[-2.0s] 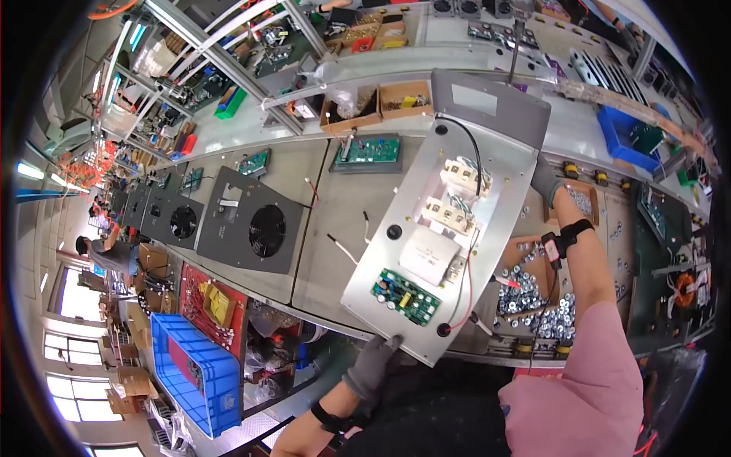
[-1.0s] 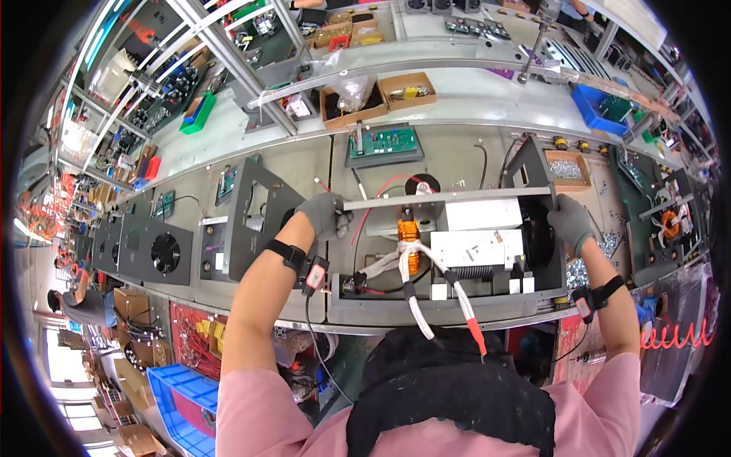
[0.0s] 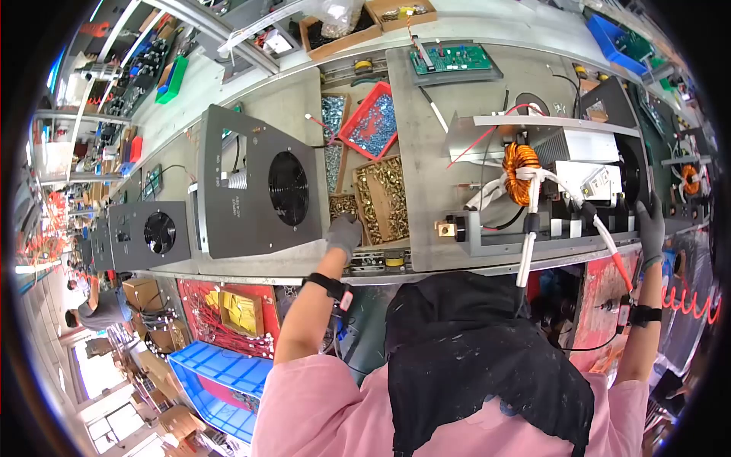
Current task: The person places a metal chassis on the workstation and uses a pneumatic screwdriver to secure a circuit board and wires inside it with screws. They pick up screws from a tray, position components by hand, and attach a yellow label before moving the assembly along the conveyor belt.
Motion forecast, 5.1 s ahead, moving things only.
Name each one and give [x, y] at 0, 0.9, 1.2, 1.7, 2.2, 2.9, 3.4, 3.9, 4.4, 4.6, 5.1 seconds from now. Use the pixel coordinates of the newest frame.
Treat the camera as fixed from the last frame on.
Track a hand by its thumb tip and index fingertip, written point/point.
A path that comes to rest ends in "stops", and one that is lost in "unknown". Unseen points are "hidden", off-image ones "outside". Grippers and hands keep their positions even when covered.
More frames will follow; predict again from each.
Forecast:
metal chassis assembly: [548, 177] [594, 168] stops
left hand: [359, 226]/[354, 223] [388, 212]/[392, 203] [376, 201]/[375, 197] [350, 229]/[345, 221] [351, 228]/[350, 227] [461, 202]/[468, 178] [666, 196]/[661, 195] [669, 188]/[658, 210] [668, 194]/[662, 210] [673, 202]/[663, 214] [656, 180]/[649, 198]
right hand: [641, 203]/[649, 190] [603, 305]/[606, 305] [606, 300]/[603, 304] [614, 272]/[620, 263] [676, 230]/[679, 205] unknown

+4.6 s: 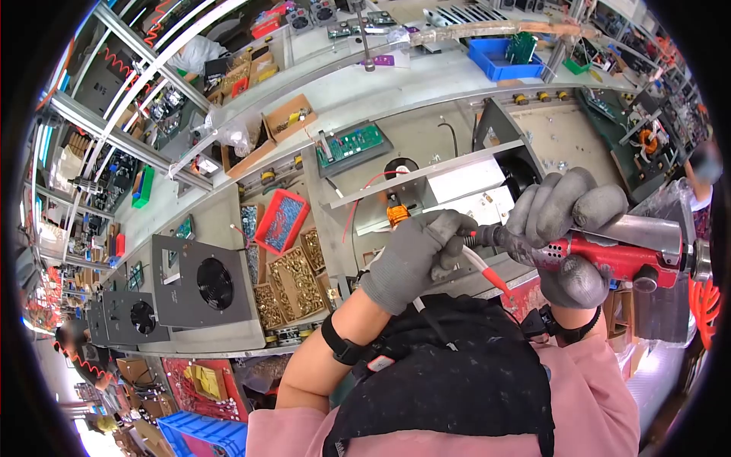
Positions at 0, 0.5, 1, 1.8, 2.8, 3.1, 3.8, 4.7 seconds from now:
red pneumatic screwdriver: [600, 252] [571, 238] [578, 202] [581, 181] [608, 198] [615, 193] [598, 178] [599, 189]
white cable with black sleeve: [431, 320] [431, 320] [431, 320] [424, 286] [428, 159] stops
brass screw: hidden [448, 221] [469, 189] [495, 176] [530, 183] [542, 180] [525, 173] [532, 182]
left hand: [458, 214]/[471, 229] [436, 201]/[460, 219] [338, 238]/[331, 235] [390, 260]/[397, 261] [372, 225]/[374, 223] [370, 232]/[369, 232] [373, 249]/[372, 253] [339, 252]/[333, 250]
right hand: [570, 285]/[583, 222] [546, 271]/[558, 208] [588, 223]/[595, 161] [596, 192]/[595, 147] [636, 201]/[629, 175] [638, 198]/[631, 167] [614, 184]/[607, 146] [619, 194]/[613, 155]

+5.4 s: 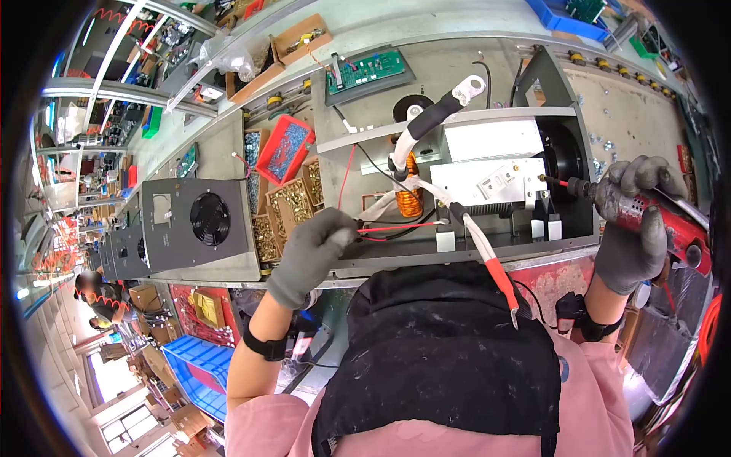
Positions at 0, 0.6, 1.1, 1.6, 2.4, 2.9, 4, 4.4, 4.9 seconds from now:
red pneumatic screwdriver: [640, 214] [624, 192] [621, 190] [578, 190] [509, 183] [481, 168] [490, 391] [397, 456] [219, 447]
thin red wire: [397, 227] [401, 215] [418, 215] [416, 209] [408, 209] [403, 210] hidden hidden hidden
brass screw: [543, 177] [523, 167] [521, 168] [477, 172] hidden hidden hidden hidden hidden
left hand: [352, 234]/[353, 232] [358, 220]/[361, 221] [393, 226]/[387, 228] [393, 213]/[389, 226] [381, 216]/[377, 222] [378, 217]/[374, 225] [377, 216]/[406, 226] [360, 248]/[384, 256] [252, 312]/[279, 330]
right hand: [653, 221]/[655, 162] [632, 199]/[633, 143] [625, 196]/[630, 141] [541, 189]/[557, 151] [446, 184]/[437, 154] [425, 180]/[419, 160] [470, 416]/[525, 349] [370, 437]/[391, 432] [226, 439]/[210, 435]

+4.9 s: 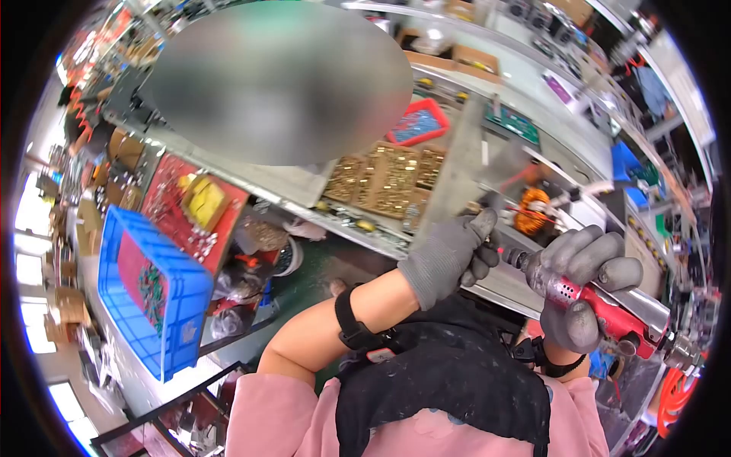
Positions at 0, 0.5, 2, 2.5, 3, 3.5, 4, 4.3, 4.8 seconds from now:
red pneumatic screwdriver: [600, 308] [165, 258] [408, 181] [687, 305] [680, 297] [667, 275] [663, 267] [655, 264] [646, 251]
small green circuit board: hidden hidden hidden [568, 148] [629, 256] hidden hidden hidden hidden
brass screw: hidden hidden hidden hidden [660, 252] [648, 239] [645, 234] [637, 238] hidden
left hand: [486, 209]/[492, 242] [236, 196]/[264, 227] [93, 219]/[96, 215] [599, 111]/[584, 114] [639, 244]/[633, 245] [603, 247]/[598, 244] [601, 246]/[594, 245] [599, 253]/[592, 249] [591, 260]/[589, 252]
right hand: [565, 317]/[604, 280] [169, 267]/[167, 230] [353, 178]/[413, 127] [694, 318]/[699, 305] [681, 300]/[689, 292] [665, 270]/[668, 264] [658, 258]/[662, 251] [646, 251]/[653, 244] [630, 238]/[640, 229]

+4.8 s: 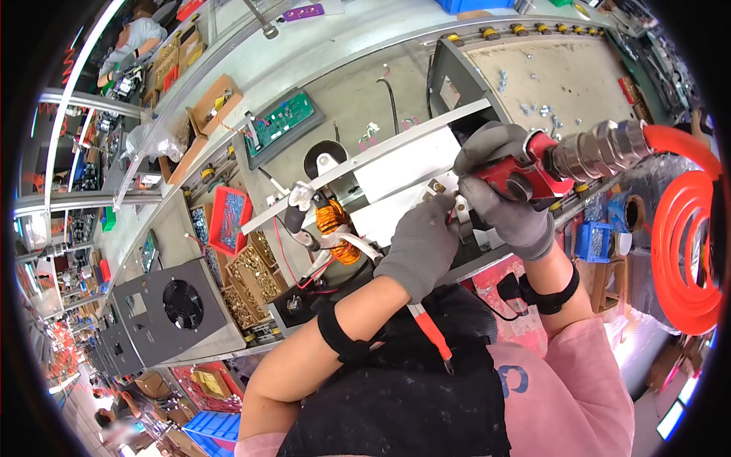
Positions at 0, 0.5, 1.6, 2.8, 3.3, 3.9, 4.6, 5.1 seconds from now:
red pneumatic screwdriver: [528, 174] [516, 173] [525, 171] outside outside outside hidden [648, 303]
brass screw: hidden hidden hidden hidden hidden hidden [244, 430] [461, 228]
left hand: [451, 225]/[446, 207] [440, 230]/[439, 203] [273, 332]/[274, 318] [203, 308]/[217, 301] [286, 324]/[323, 304] [298, 311]/[333, 289] [294, 278]/[339, 314] [396, 274]/[399, 246]
right hand: [466, 183]/[473, 151] [460, 191]/[465, 170] [489, 170]/[488, 125] outside outside outside unknown

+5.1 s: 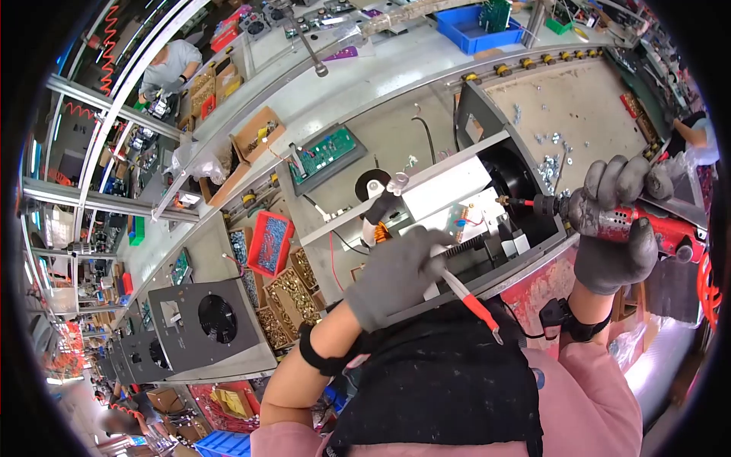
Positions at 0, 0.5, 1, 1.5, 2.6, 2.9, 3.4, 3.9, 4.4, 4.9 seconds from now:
red pneumatic screwdriver: [628, 225] [591, 211] [562, 201] [554, 196] [541, 198] [534, 200] [506, 236] [450, 259] [371, 271] [282, 287]
small green circuit board: [459, 219] [454, 220] [450, 225] [433, 264] stops
white cable with red sleeve: [467, 297] [467, 297] [467, 297] [464, 289] [424, 212] [425, 220] [408, 236] [382, 249] [347, 259] [316, 273]
brass screw: [504, 200] [498, 208] [476, 206] [468, 214] [457, 208] [445, 213] [408, 235] [363, 253] hidden hidden
left hand: [445, 270]/[447, 247] [467, 231]/[446, 221] [465, 227]/[448, 219] [457, 287]/[456, 266] [413, 213]/[410, 214] [417, 218]/[414, 219] [396, 235]/[396, 239] [368, 250]/[369, 253] [333, 257]/[330, 251] [312, 278]/[302, 252]
right hand: [643, 242]/[650, 181] [583, 209]/[586, 170] [551, 189]/[552, 162] [548, 187]/[547, 163] [531, 194]/[533, 167] [523, 197]/[525, 168] [495, 239]/[506, 202] [425, 268]/[444, 227] [350, 277]/[356, 243] [276, 286]/[261, 278]

